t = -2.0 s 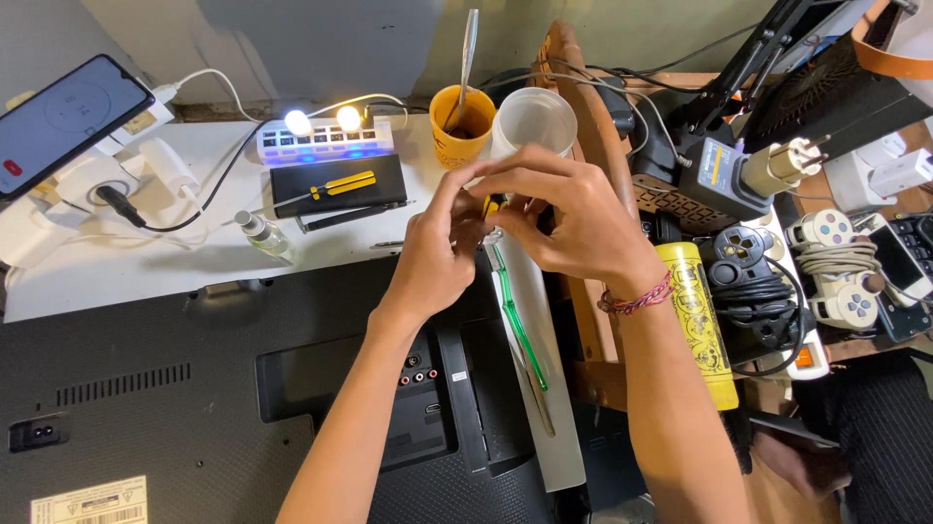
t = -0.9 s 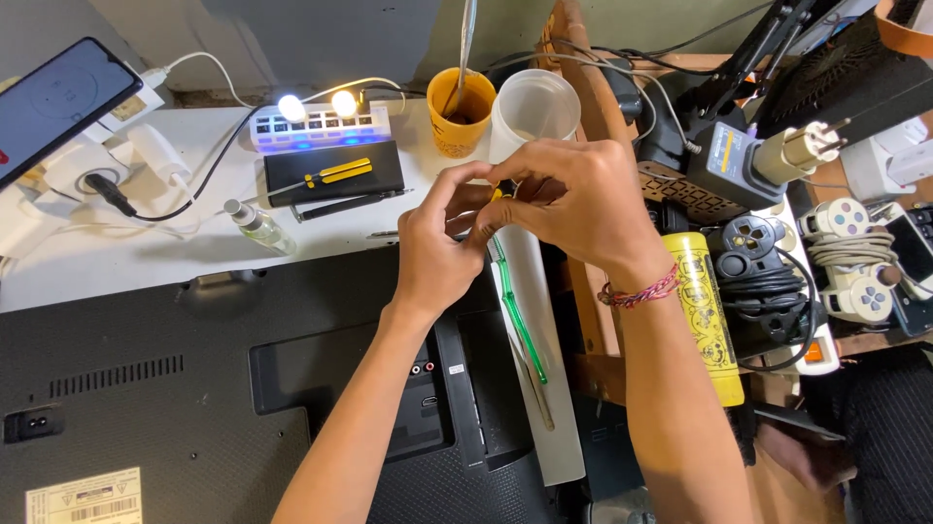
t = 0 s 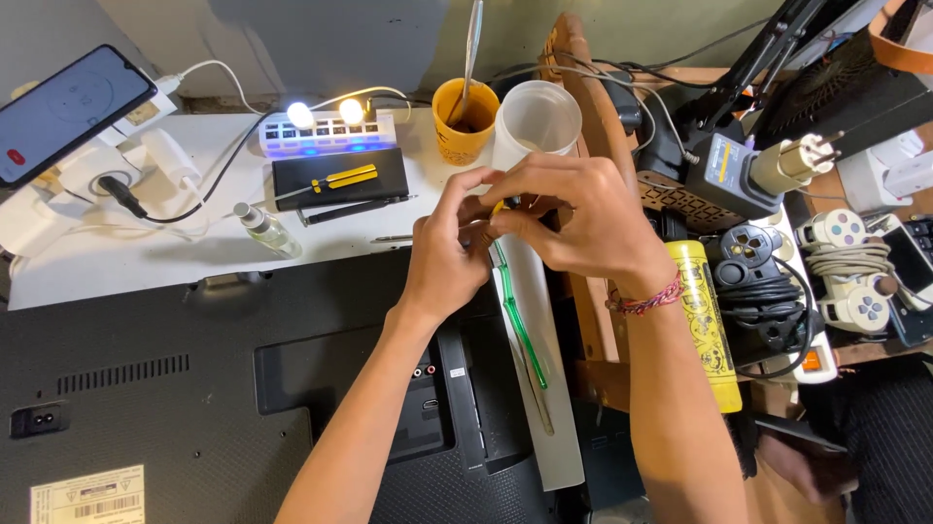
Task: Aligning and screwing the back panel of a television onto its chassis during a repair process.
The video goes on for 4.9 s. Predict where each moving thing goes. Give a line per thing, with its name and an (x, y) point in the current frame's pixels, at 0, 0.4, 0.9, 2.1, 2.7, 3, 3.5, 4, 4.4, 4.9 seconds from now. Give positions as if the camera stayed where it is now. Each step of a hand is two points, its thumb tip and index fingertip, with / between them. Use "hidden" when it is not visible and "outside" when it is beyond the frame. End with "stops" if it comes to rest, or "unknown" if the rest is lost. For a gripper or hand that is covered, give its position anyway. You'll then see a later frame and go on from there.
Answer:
yellow and black screwdriver: (500, 210) (493, 205) (496, 217) (496, 223) (494, 215) (489, 199) (484, 192) (446, 207) (456, 197) (469, 191)
left hand: (508, 219)/(502, 170) (504, 214)/(485, 180) (519, 218)/(497, 186) (514, 228)/(496, 212) (510, 223)/(491, 209) (502, 228)/(481, 182) (428, 264)/(396, 253) (425, 261)/(392, 254) (424, 253)/(381, 252) (430, 258)/(386, 243)
right hand: (486, 214)/(486, 204) (474, 208)/(472, 188) (493, 223)/(486, 196) (488, 236)/(487, 207) (484, 227)/(481, 195) (476, 209)/(473, 174) (474, 185)/(479, 162) (447, 207)/(446, 188) (457, 203)/(462, 181) (464, 180)/(478, 158)

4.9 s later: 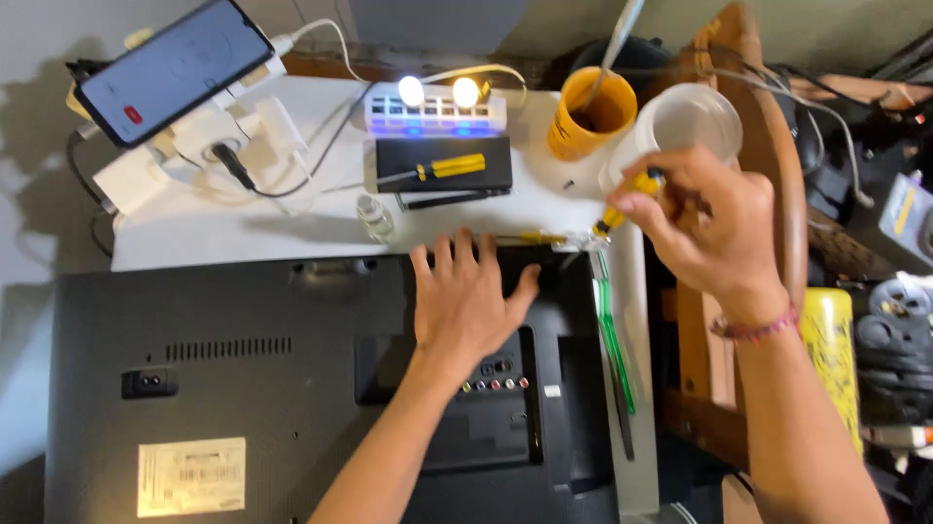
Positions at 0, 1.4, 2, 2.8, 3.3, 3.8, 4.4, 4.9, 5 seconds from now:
yellow and black screwdriver: (614, 217) hidden hidden (655, 254) (646, 300) (506, 432) (355, 522) (563, 495) (627, 474)
left hand: (537, 271)/(484, 244) (637, 464)/(618, 453) (545, 513)/(529, 471) outside outside outside outside outside/(520, 493) outside/(546, 479)

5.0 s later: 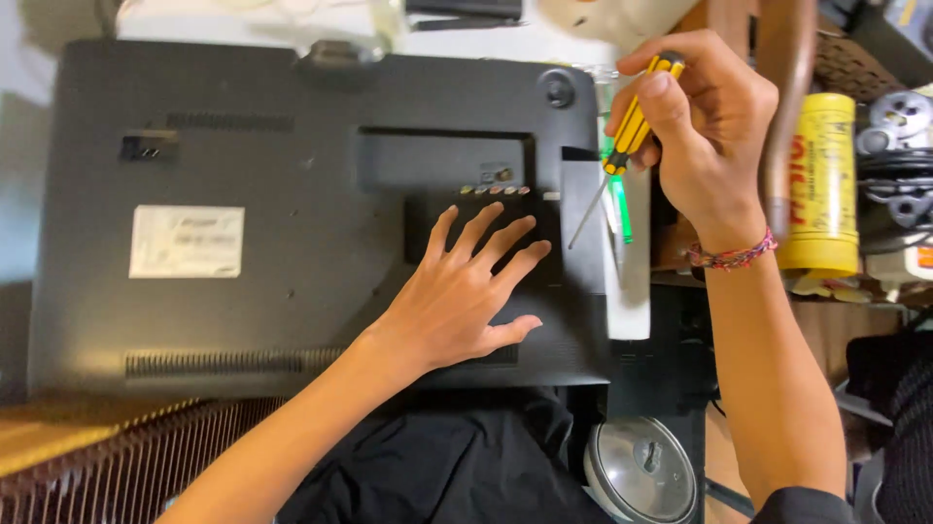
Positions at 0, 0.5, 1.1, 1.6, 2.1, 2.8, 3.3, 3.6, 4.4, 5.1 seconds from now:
yellow and black screwdriver: (622, 148) outside outside outside outside (634, 5) outside outside outside outside
left hand: (534, 320)/(539, 246) (521, 178)/(519, 112) (497, 108)/(500, 48) (533, 150)/(509, 57) (509, 134)/(510, 76) (452, 132)/(501, 88) (442, 93)/(483, 65) (465, 153)/(498, 78) (472, 154)/(465, 60) (472, 151)/(474, 63)
right hand: (646, 70)/(625, 69) outside outside outside outside outside outside outside outside outside

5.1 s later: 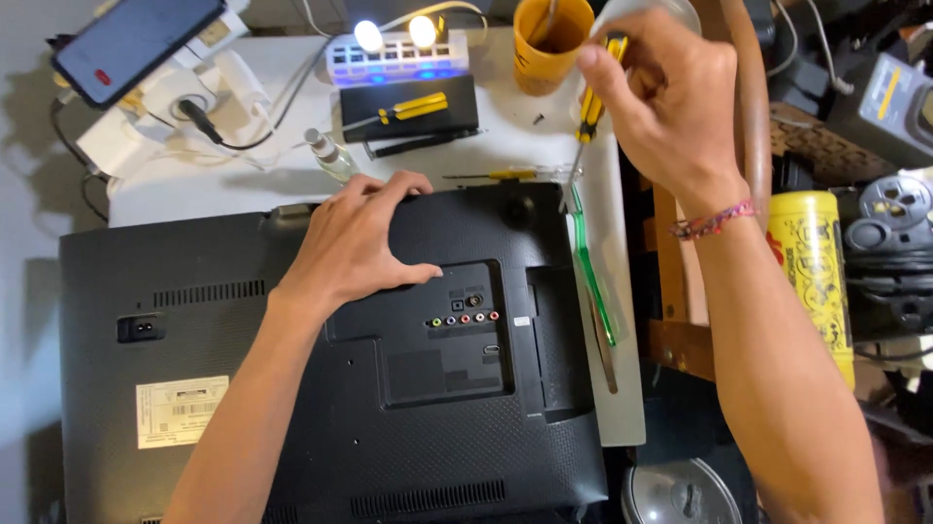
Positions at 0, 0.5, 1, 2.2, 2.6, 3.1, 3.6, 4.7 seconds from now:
yellow and black screwdriver: (590, 119) (637, 83) (647, 87) (665, 76) (624, 99) (600, 131) stops
left hand: (438, 282)/(430, 199) (470, 277)/(469, 189) (467, 278)/(466, 195) (462, 282)/(466, 199) (530, 248)/(515, 191) (535, 237)/(514, 189) stops
right hand: (584, 55)/(603, 60) outside/(660, 6) (657, 11)/(660, 16) (656, 44)/(655, 44) (600, 62)/(628, 51) (577, 103)/(609, 88) (591, 140)/(591, 135) (575, 147)/(586, 125)

